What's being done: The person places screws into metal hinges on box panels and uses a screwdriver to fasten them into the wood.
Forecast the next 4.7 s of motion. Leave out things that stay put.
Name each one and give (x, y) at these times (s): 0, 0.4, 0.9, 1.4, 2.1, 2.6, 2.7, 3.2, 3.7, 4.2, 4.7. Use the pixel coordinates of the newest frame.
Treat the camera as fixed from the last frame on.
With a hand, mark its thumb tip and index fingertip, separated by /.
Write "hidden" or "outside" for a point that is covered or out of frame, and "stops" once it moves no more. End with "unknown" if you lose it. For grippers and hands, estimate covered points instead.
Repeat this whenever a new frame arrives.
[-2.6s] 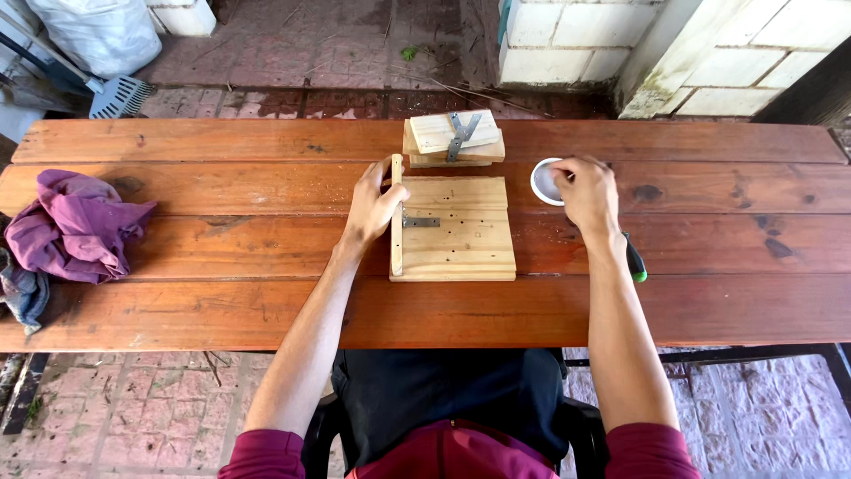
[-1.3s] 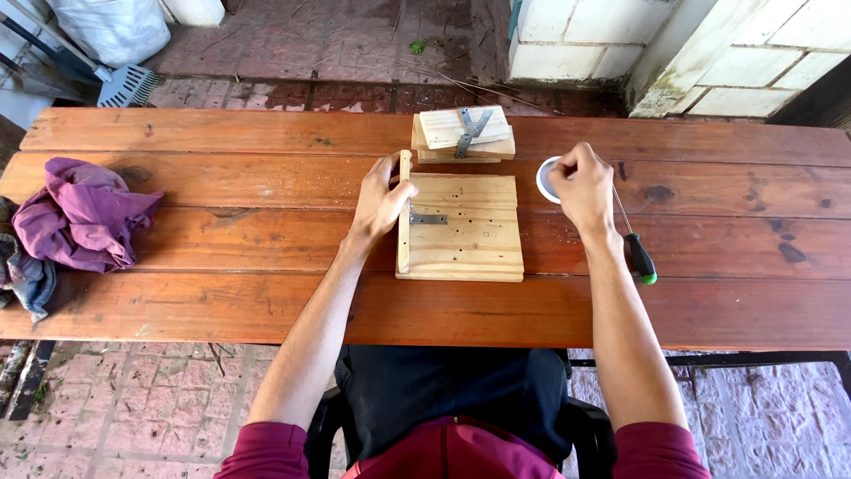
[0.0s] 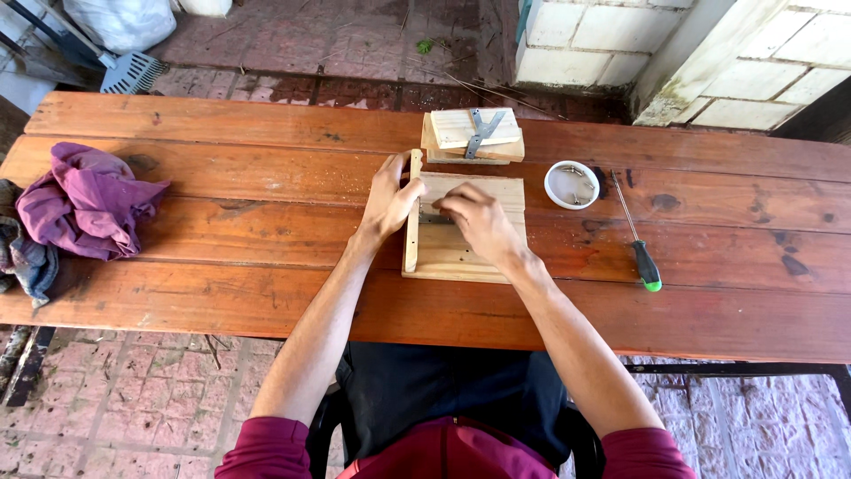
screwdriver with black and green handle: (636, 238) (636, 238) (636, 238) (636, 238) (636, 238) (636, 238) (636, 238) (636, 238) (636, 238) (636, 238) (645, 216)
right hand: (444, 212)/(438, 211) (433, 220)/(432, 219) (428, 223)/(431, 210) (430, 220)/(430, 215) (427, 227)/(433, 217) (425, 226)/(431, 213) (429, 223)/(429, 218) (430, 222)/(434, 216) (428, 223)/(430, 216) (602, 245)/(637, 234) (640, 236)/(650, 211)

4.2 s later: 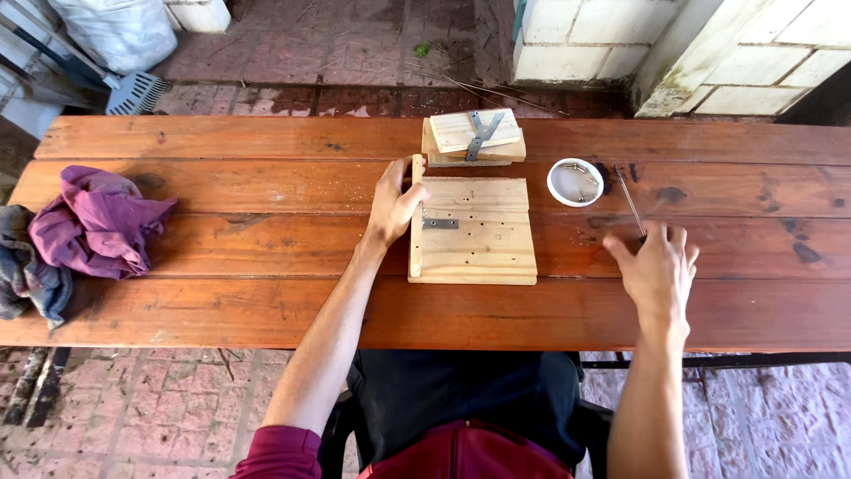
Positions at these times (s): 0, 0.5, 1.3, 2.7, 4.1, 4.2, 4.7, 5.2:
screwdriver with black and green handle: (642, 233) (650, 212) (498, 191) (435, 171) (429, 186) stops
left hand: (427, 192)/(423, 160) (421, 191)/(422, 167) (431, 195)/(425, 161) (417, 184)/(422, 181) (447, 204)/(450, 200) stops
right hand: (608, 242)/(644, 230) (646, 233)/(655, 207) (516, 190)/(512, 197) (410, 154)/(424, 137) (439, 185)/(450, 160) (423, 184)/(425, 160) (429, 183)/(433, 163) (422, 192)/(431, 164)

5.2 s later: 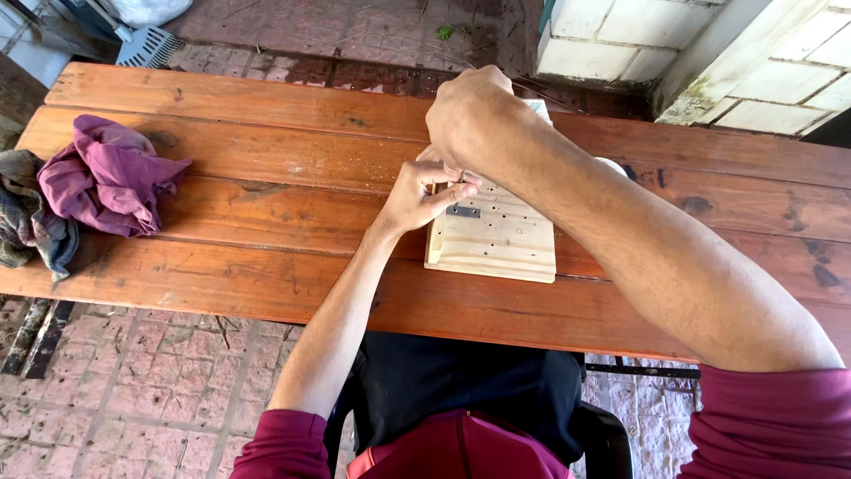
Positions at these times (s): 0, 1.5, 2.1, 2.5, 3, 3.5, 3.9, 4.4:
left hand: (474, 188)/(476, 190) (473, 190)/(469, 191) (474, 190)/(469, 190) (475, 193)/(469, 192) (475, 192)/(466, 198) (471, 194)/(457, 199) (475, 193)/(468, 193) (472, 201)/(464, 197)
right hand: (450, 176)/(462, 149) (465, 166)/(474, 153) (469, 164)/(482, 153) (459, 157)/(466, 152) (470, 170)/(487, 153) (463, 194)/(476, 151) (466, 157)/(473, 145) (456, 166)/(462, 154)

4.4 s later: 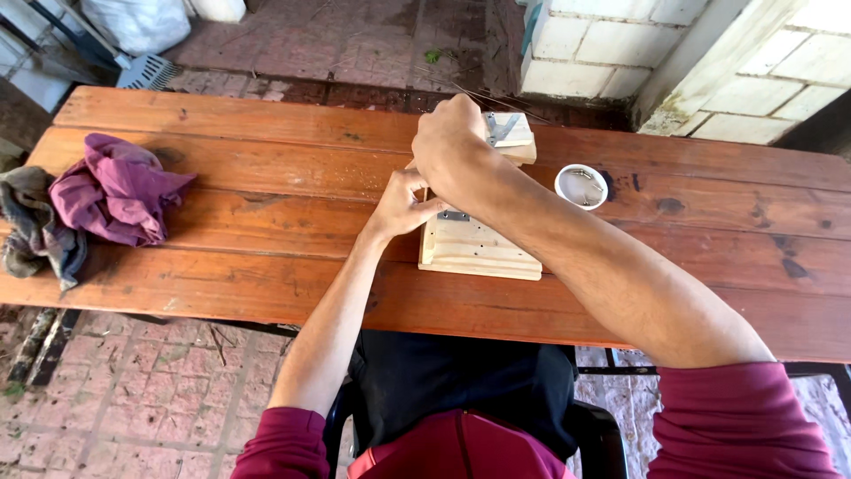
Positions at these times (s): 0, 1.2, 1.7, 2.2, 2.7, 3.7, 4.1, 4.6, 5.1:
screwdriver with black and green handle: hidden hidden hidden hidden hidden (459, 173) (603, 213) (624, 234) (624, 234)
left hand: (458, 202)/(451, 198) (451, 197)/(447, 197) (455, 196)/(452, 191) (459, 197)/(457, 194) (456, 200)/(452, 194) (452, 193)/(451, 177) (422, 155)/(421, 142) (429, 150)/(437, 145) (444, 159)/(440, 145)
right hand: (442, 169)/(447, 159) (453, 190)/(439, 163) (451, 181)/(432, 157) (453, 188)/(452, 168) (455, 177)/(454, 165) (450, 165)/(463, 148) (613, 228)/(608, 218) (597, 199)/(597, 196) (575, 178)/(578, 174)

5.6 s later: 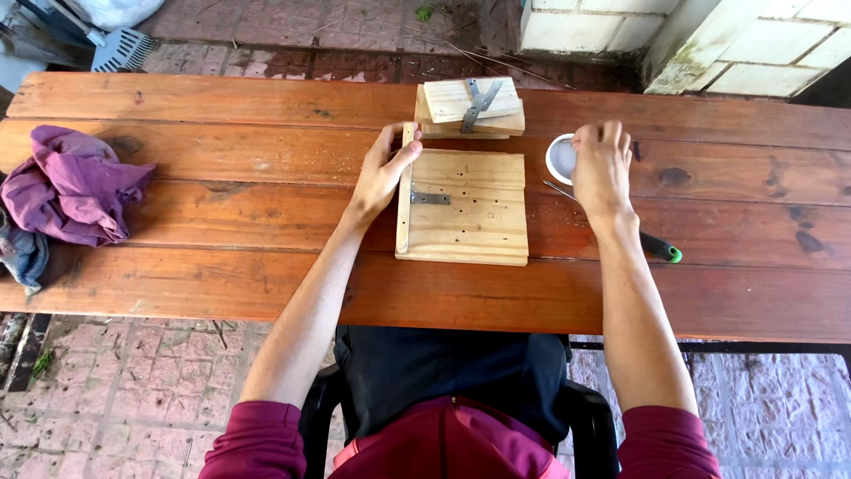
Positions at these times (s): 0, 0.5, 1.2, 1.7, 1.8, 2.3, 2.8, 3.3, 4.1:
right hand: (582, 168)/(580, 146) (453, 194)/(450, 180) (440, 199)/(446, 192) (448, 198)/(449, 189) (447, 198)/(453, 189) (446, 195)/(446, 189) (446, 194)/(446, 189) (441, 197)/(453, 189) (570, 179)/(590, 173)

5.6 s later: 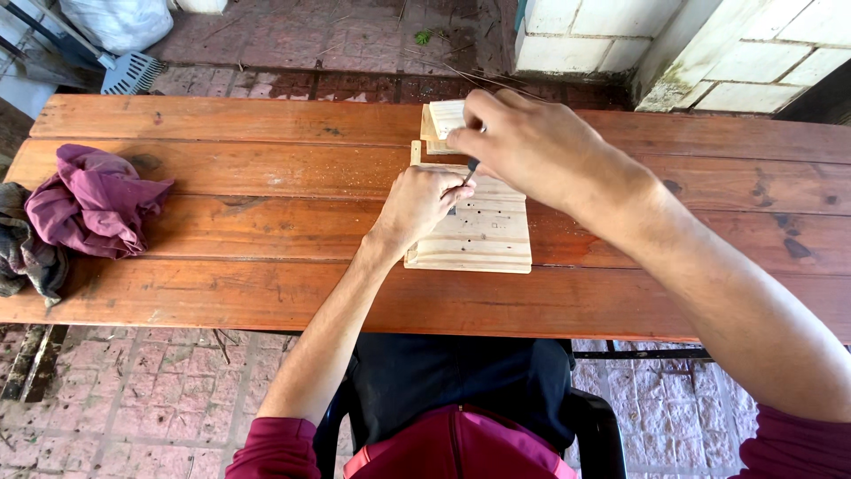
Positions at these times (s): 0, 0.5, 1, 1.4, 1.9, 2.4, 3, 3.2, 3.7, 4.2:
screwdriver with black and green handle: (469, 173) (466, 163) (458, 167) (455, 167) (443, 168) (455, 168) (462, 160) stops
left hand: (473, 193)/(469, 192) (468, 189)/(462, 189) (475, 177)/(466, 179) (467, 185)/(462, 169) (454, 180)/(452, 175) (461, 187)/(462, 179) (459, 180)/(462, 181) (460, 182)/(464, 182) (459, 185)/(460, 184) (461, 192)/(460, 186)
right hand: (502, 164)/(462, 140) (453, 103)/(516, 114) (427, 118)/(503, 143) (429, 109)/(488, 130) (393, 114)/(466, 126) (425, 137)/(497, 138) (485, 132)/(480, 131) (438, 102)/(486, 124) (444, 152)/(481, 134) (493, 152)/(484, 148)

